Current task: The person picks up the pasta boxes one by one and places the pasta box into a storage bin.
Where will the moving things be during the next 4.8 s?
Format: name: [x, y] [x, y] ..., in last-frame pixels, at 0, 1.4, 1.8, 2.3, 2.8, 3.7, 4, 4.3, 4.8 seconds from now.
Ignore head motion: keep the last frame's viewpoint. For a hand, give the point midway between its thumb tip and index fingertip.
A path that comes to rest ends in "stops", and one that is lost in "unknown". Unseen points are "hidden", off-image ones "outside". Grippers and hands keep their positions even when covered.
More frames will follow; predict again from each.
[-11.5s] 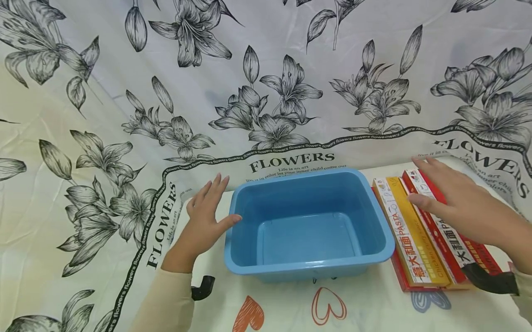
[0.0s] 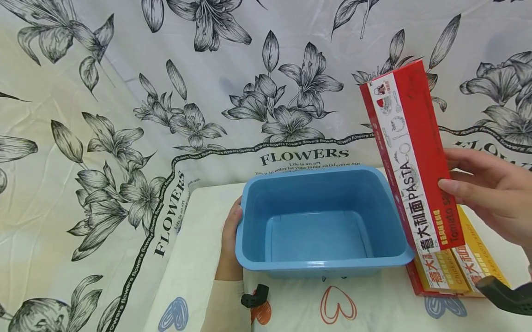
red tomato pasta box: [412, 158] [369, 150] [348, 151] [329, 161] [317, 167] [301, 193] [297, 195] [293, 198] [294, 214]
right hand: [434, 169] [387, 157] [365, 156] [344, 163] [330, 168] [310, 187] [306, 189] [301, 192] [297, 205]

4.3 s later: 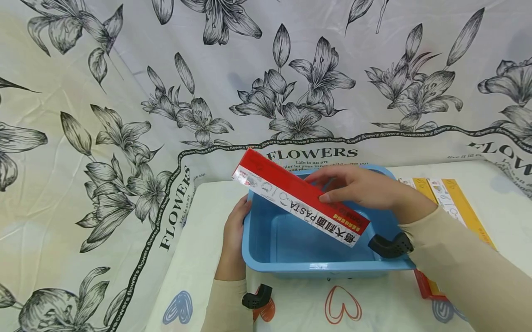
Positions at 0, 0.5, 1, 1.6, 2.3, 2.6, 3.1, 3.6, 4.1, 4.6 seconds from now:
red tomato pasta box: [301, 197] [301, 214] [305, 229] [314, 238] [321, 245] [323, 246] [325, 248] [328, 254] stops
right hand: [309, 192] [305, 205] [308, 219] [316, 229] [324, 238] [324, 240] [323, 243] [317, 240] [314, 238] [312, 232]

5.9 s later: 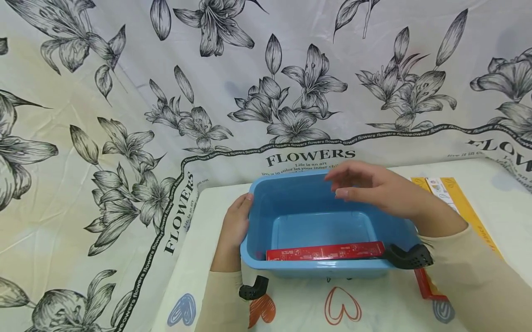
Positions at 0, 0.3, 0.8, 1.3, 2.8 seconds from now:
right hand: [328, 189] [337, 190] [368, 188] [409, 190] [489, 191]

